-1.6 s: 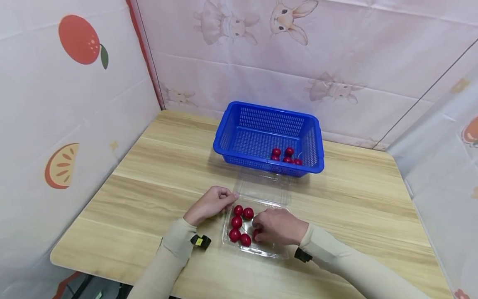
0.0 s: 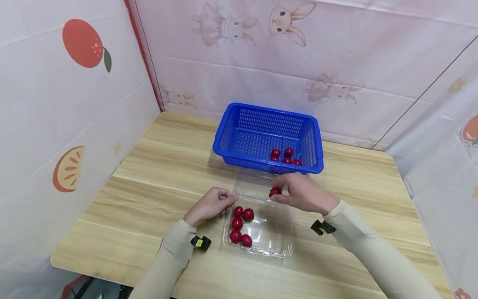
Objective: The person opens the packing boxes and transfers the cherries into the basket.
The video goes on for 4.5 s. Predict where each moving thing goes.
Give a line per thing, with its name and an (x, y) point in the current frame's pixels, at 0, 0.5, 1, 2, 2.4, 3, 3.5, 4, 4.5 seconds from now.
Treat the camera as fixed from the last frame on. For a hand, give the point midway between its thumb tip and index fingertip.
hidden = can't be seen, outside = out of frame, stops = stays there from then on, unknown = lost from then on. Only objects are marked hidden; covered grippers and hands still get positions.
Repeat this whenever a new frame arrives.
red cherry: (274, 193) (282, 172) (295, 152) (301, 155) (301, 157) (301, 160) stops
right hand: (268, 198) (275, 176) (290, 153) (294, 156) (294, 157) (282, 166) (260, 199) (249, 229) (242, 238)

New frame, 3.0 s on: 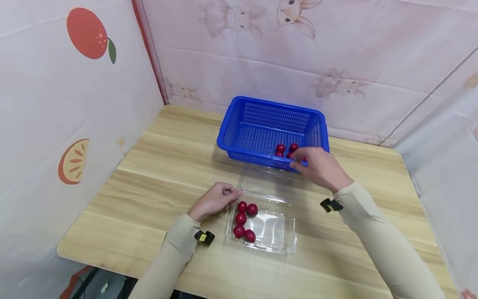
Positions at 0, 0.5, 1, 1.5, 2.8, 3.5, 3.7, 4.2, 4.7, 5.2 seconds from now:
red cherry: (249, 236) (249, 236) (249, 236) (249, 235) (256, 230) (267, 204) (271, 194) (288, 161) (301, 142) (306, 145)
right hand: (288, 162) (264, 196) (253, 225) (245, 234) (253, 234) (261, 207) (266, 197) (282, 162) (297, 143) (301, 146)

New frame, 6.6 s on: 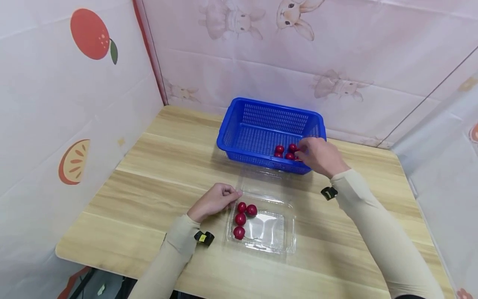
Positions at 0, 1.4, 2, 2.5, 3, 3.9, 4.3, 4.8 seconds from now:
red cherry: (252, 211) (251, 211) (254, 219) (257, 215) (263, 199) (288, 155) (296, 144) (293, 149)
right hand: (292, 153) (251, 216) (251, 223) (255, 220) (259, 206) (281, 156) (289, 145) (285, 154)

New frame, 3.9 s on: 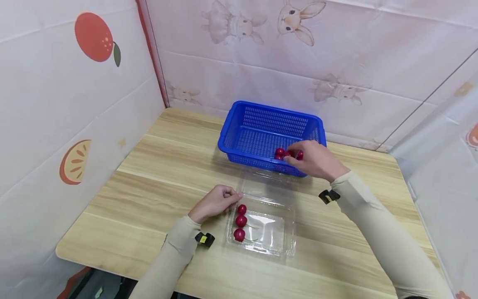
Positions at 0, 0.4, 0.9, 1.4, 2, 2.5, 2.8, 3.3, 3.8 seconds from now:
red cherry: (288, 156) (297, 146) (293, 151) hidden hidden hidden hidden hidden hidden
right hand: (282, 157) (290, 147) (285, 156) (288, 154) (273, 178) (257, 210) (249, 217) (241, 225) (241, 227)

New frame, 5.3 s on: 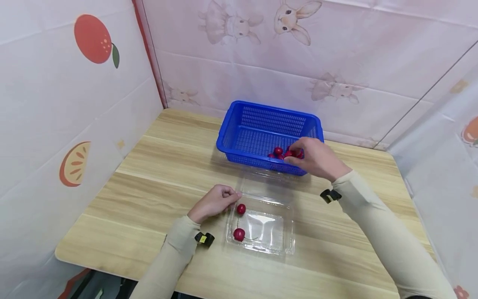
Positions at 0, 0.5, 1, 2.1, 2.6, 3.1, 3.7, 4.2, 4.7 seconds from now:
red cherry: (290, 154) (300, 146) (299, 149) hidden hidden hidden hidden hidden hidden
red cherry: (239, 235) (239, 235) (239, 235) (239, 235) (239, 235) (239, 235) (239, 234) (244, 233) (256, 208)
right hand: (283, 158) (293, 149) (292, 155) (271, 179) (248, 212) (238, 230) (238, 238) (244, 238) (252, 212)

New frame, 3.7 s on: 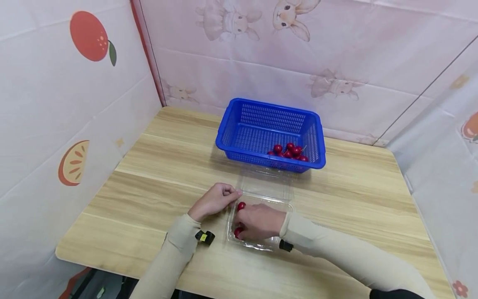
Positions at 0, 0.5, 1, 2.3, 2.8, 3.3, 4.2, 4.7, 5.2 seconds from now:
red cherry: (239, 233) (244, 231) (255, 206) (298, 146) hidden hidden hidden hidden hidden
red cherry: (241, 206) (241, 206) (241, 206) (241, 206) (241, 206) (241, 206) (241, 206) (242, 208) (247, 215)
right hand: (238, 236) (244, 236) (252, 210) (291, 149) (291, 147) (277, 167) (249, 210) (240, 214) (241, 221)

